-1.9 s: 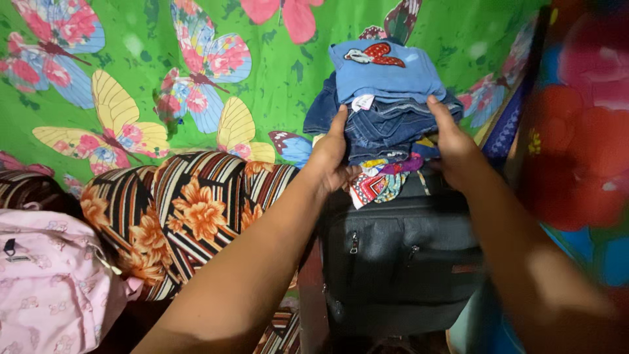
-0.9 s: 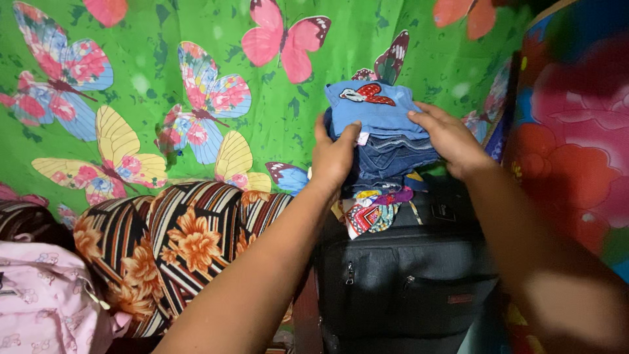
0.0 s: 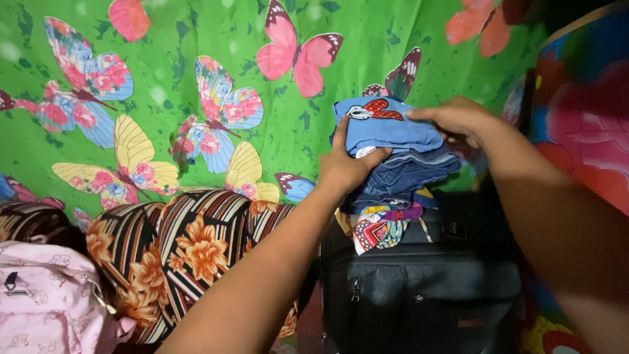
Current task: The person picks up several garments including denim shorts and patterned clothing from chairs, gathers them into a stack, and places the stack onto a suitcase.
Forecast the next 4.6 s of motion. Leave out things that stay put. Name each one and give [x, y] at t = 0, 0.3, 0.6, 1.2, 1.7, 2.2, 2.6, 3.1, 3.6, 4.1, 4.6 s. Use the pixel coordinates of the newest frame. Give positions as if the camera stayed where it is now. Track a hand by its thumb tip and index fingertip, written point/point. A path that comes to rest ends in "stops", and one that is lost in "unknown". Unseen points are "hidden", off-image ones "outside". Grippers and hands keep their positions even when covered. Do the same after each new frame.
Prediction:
left hand: [390, 154]/[342, 115] [384, 149]/[325, 120] [377, 149]/[328, 122] [370, 150]/[341, 132] [364, 147]/[340, 133] [338, 171]/[331, 178] [337, 170]/[337, 177] [328, 175]/[321, 183] [323, 143]/[325, 140] [339, 138]/[360, 146] [367, 133]/[354, 129]
right hand: [409, 115]/[428, 133] [407, 110]/[412, 114] [407, 107]/[414, 115] [356, 130]/[357, 116] [367, 118]/[376, 97] [462, 194]/[446, 197] [425, 204]/[409, 207] [455, 204]/[447, 201] [452, 137]/[435, 135] [432, 122]/[411, 125] [429, 108]/[418, 119]

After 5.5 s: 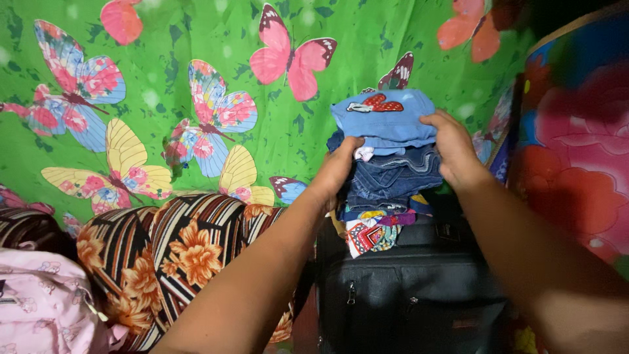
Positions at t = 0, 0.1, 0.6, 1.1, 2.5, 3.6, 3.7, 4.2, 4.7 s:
left hand: [358, 138]/[369, 149] [355, 133]/[373, 151] [348, 132]/[369, 150] [346, 134]/[341, 122] [333, 138]/[321, 130] [315, 240]/[314, 232] [310, 240]/[310, 233] [235, 307]/[226, 284] outside
right hand: [424, 116]/[417, 112] [420, 118]/[413, 119] [415, 121]/[407, 121] [407, 123]/[394, 123] [404, 124]/[407, 109] [404, 258]/[406, 245] [401, 254]/[402, 241] [291, 308]/[296, 284] outside

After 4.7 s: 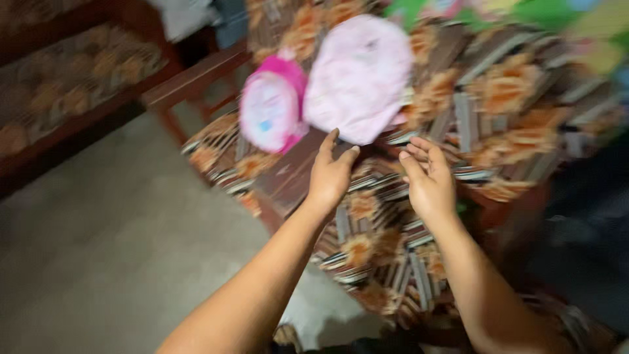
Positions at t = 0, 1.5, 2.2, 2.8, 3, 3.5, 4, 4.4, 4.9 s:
left hand: [354, 150]/[335, 131] outside outside outside outside outside outside outside outside
right hand: [405, 156]/[412, 141] outside outside outside outside outside outside outside outside

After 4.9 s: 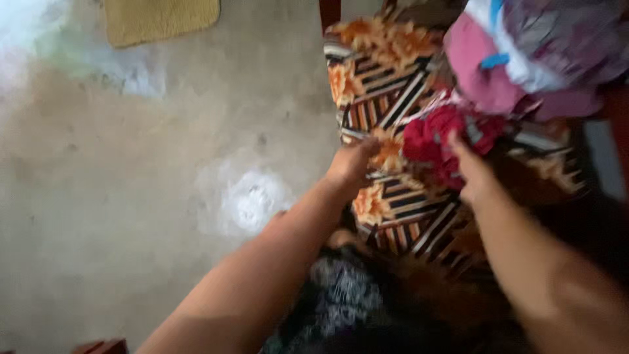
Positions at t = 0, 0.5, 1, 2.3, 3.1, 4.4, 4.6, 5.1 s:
red and gray garment: [444, 140] [451, 145] [485, 124] outside outside [598, 6] [599, 2] outside
pile of pink, white and purple patterned clothes: [526, 57] [526, 57] [526, 57] [526, 57] [526, 57] [542, 41] [543, 38] [573, 10]
left hand: [376, 134]/[381, 138] [372, 123]/[374, 130] [463, 75]/[455, 90] outside/[569, 5] [469, 70]/[450, 87] [497, 35]/[510, 60] [506, 27]/[517, 53] outside/[533, 26]
right hand: [449, 134]/[445, 144] [467, 147]/[453, 145] [498, 122]/[474, 124] outside [571, 48]/outside [606, 31]/outside [616, 27]/outside outside

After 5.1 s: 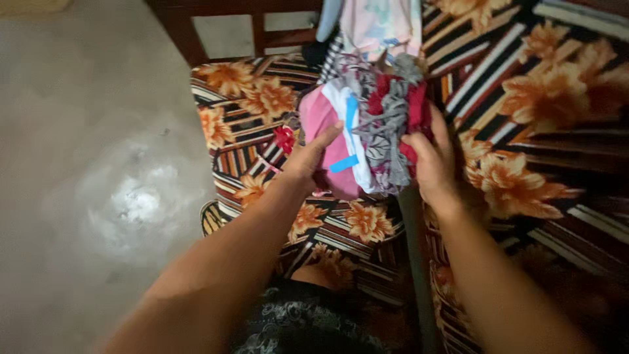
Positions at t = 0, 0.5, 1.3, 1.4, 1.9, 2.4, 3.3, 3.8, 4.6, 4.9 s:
red and gray garment: [395, 116] [269, 73] outside outside hidden hidden hidden hidden hidden hidden
pile of pink, white and purple patterned clothes: [349, 140] [55, 145] outside hidden hidden hidden hidden hidden hidden hidden
left hand: [339, 125]/[341, 129] [181, 99]/[208, 108] outside outside outside unknown
right hand: [409, 137]/[413, 99] [285, 118]/[297, 53] outside outside unknown

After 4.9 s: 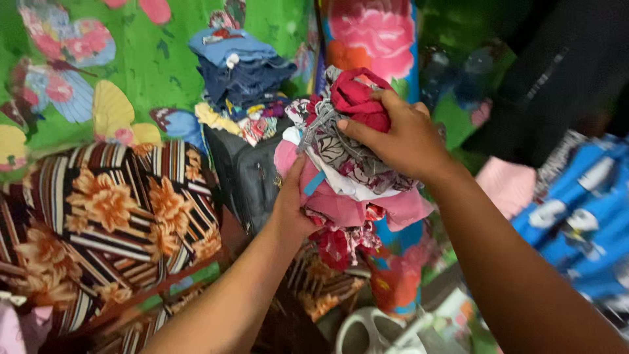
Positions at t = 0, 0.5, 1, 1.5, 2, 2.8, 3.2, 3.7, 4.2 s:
red and gray garment: [354, 103] [343, 71] [338, 33] [321, 25] [320, 38] [316, 40] [299, 29] [286, 26] [277, 21]
pile of pink, white and purple patterned clothes: [349, 189] [346, 143] [345, 98] [330, 88] [330, 94] [331, 93] [319, 82] [314, 80] [306, 76]
left hand: [300, 156]/[325, 157] [304, 119]/[326, 128] [309, 78]/[327, 86] [301, 70]/[315, 71] [286, 86]/[295, 93] [291, 98]/[305, 95] [285, 91]/[295, 82] [284, 87]/[300, 87] [290, 83]/[301, 93]
right hand: [341, 131]/[367, 102] [333, 86]/[350, 63] [336, 46]/[350, 26] [318, 41]/[333, 17] [318, 57]/[331, 28] [322, 70]/[325, 29] [307, 51]/[308, 18] [290, 38]/[299, 15] [280, 31]/[285, 12]

